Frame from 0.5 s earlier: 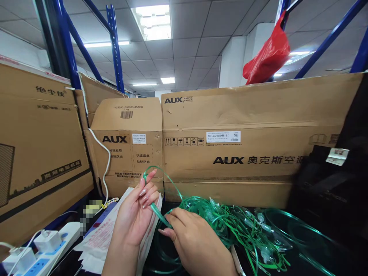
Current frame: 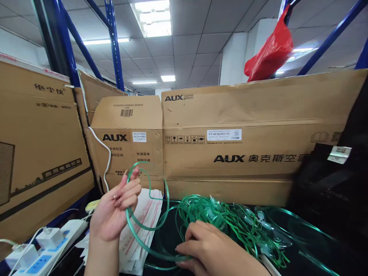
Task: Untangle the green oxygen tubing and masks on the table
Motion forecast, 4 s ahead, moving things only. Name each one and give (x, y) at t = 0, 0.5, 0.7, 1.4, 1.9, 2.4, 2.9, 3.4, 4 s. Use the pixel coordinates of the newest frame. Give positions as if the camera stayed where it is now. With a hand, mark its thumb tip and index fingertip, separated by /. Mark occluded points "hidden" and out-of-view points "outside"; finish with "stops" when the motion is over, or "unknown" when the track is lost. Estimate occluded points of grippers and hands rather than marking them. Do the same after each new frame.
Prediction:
green oxygen tubing: (151, 215) (167, 216) (170, 228) (207, 198) (165, 193) (184, 224) (201, 210) (174, 192) (168, 184)
left hand: (127, 180)/(131, 171) (158, 199)/(162, 221) (173, 204)/(173, 229) (174, 181)/(174, 197) (124, 175)/(129, 187) (165, 184)/(168, 198) (174, 187)/(174, 205) (136, 174)/(140, 191) (135, 173)/(139, 188)
right hand: (183, 257)/(180, 255) (196, 211)/(190, 189) (184, 225)/(186, 187) (249, 178)/(244, 198) (188, 192)/(190, 198) (191, 210)/(194, 178) (222, 183)/(213, 182) (190, 257)/(173, 206) (181, 218)/(173, 213)

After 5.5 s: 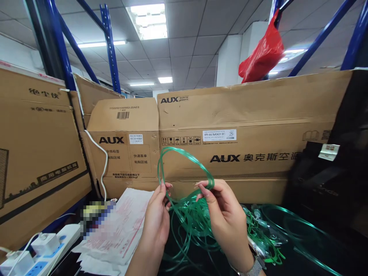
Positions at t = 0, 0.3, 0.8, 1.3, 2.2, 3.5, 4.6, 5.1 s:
green oxygen tubing: (185, 180) (184, 183) (180, 184) (184, 184) (186, 224) (159, 191) (172, 186) (172, 194)
left hand: (165, 183)/(169, 184) (166, 181)/(168, 184) (164, 182)/(167, 186) (173, 182)/(173, 191) (181, 208)/(188, 204) (140, 179)/(138, 188) (150, 182)/(153, 192) (167, 180)/(169, 186)
right hand: (205, 190)/(200, 185) (205, 193)/(197, 189) (206, 192)/(198, 186) (199, 200)/(190, 193) (193, 202)/(187, 200) (164, 233)/(166, 241) (182, 198)/(183, 201) (175, 215)/(173, 220)

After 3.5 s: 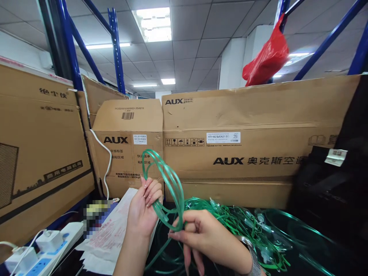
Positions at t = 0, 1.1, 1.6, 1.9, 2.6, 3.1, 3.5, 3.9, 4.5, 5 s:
green oxygen tubing: (164, 192) (178, 188) (179, 195) (165, 207) (191, 218) (192, 226) (192, 228) (193, 228) (194, 224) (199, 215)
left hand: (145, 179)/(143, 188) (154, 183)/(158, 193) (171, 181)/(173, 188) (159, 181)/(164, 185) (174, 185)/(178, 183) (180, 187)/(181, 196) (181, 189)/(178, 186) (185, 193)/(185, 193) (183, 192)/(184, 200) (179, 188)/(186, 198)
right hand: (169, 235)/(171, 242) (188, 199)/(189, 202) (181, 217)/(179, 221) (175, 242)/(176, 247) (212, 184)/(206, 170) (192, 198)/(185, 179) (189, 199)/(183, 185) (194, 197)/(186, 185) (195, 195)/(185, 186) (208, 188)/(197, 179)

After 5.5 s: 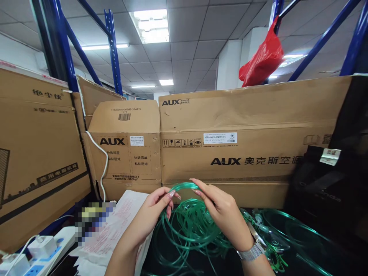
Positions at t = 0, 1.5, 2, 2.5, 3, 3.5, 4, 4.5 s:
green oxygen tubing: (189, 216) (350, 269) (332, 259) stops
green oxygen tubing: hidden hidden (208, 266) (212, 190) (194, 217) (192, 207) (176, 201) (186, 225)
right hand: (199, 194)/(191, 179) outside/(367, 267) outside (217, 192)/(216, 193) (198, 208)/(193, 211) (221, 180)/(211, 182) (195, 203)/(189, 191) (202, 193)/(195, 193)

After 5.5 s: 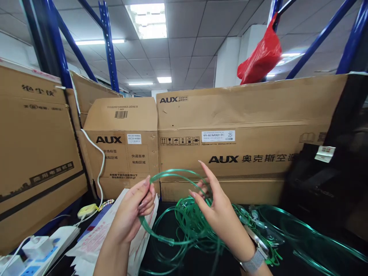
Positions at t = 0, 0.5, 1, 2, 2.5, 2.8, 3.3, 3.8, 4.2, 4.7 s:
green oxygen tubing: (174, 207) (181, 223) (180, 209) (203, 204) (204, 207) (202, 204) (209, 201) (179, 183) (177, 186) (185, 189)
left hand: (150, 180)/(153, 195) (166, 187)/(171, 205) (157, 181)/(162, 196) (170, 186)/(183, 195) (170, 186)/(182, 197) (169, 187)/(175, 194) (175, 187)/(183, 210) (149, 184)/(149, 201) (151, 184)/(149, 201) (163, 190)/(161, 201)
right hand: (195, 192)/(200, 166) (200, 194)/(188, 187) (207, 183)/(198, 181) (229, 176)/(222, 170) (227, 178)/(219, 171) (223, 178)/(213, 180) (238, 174)/(230, 174) (198, 193)/(196, 192) (200, 188)/(199, 199) (209, 183)/(203, 188)

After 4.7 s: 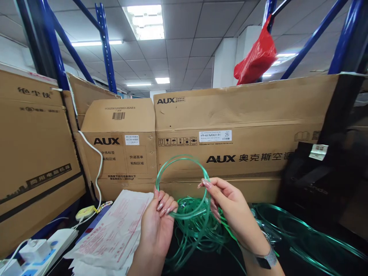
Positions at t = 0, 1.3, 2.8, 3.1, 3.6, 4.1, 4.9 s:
green oxygen tubing: (182, 189) (197, 213) (149, 221) (170, 225) (181, 216) (193, 217) (186, 225)
left hand: (161, 190)/(158, 201) (207, 242)/(209, 237) (114, 204)/(104, 225) (150, 197)/(144, 221) (178, 201)/(170, 185) (184, 210)/(191, 198) (179, 209)/(177, 213)
right hand: (205, 182)/(200, 187) (212, 174)/(211, 195) (207, 178)/(205, 166) (205, 184)/(209, 167) (191, 198)/(180, 193) (202, 187)/(194, 179) (187, 211)/(181, 199)

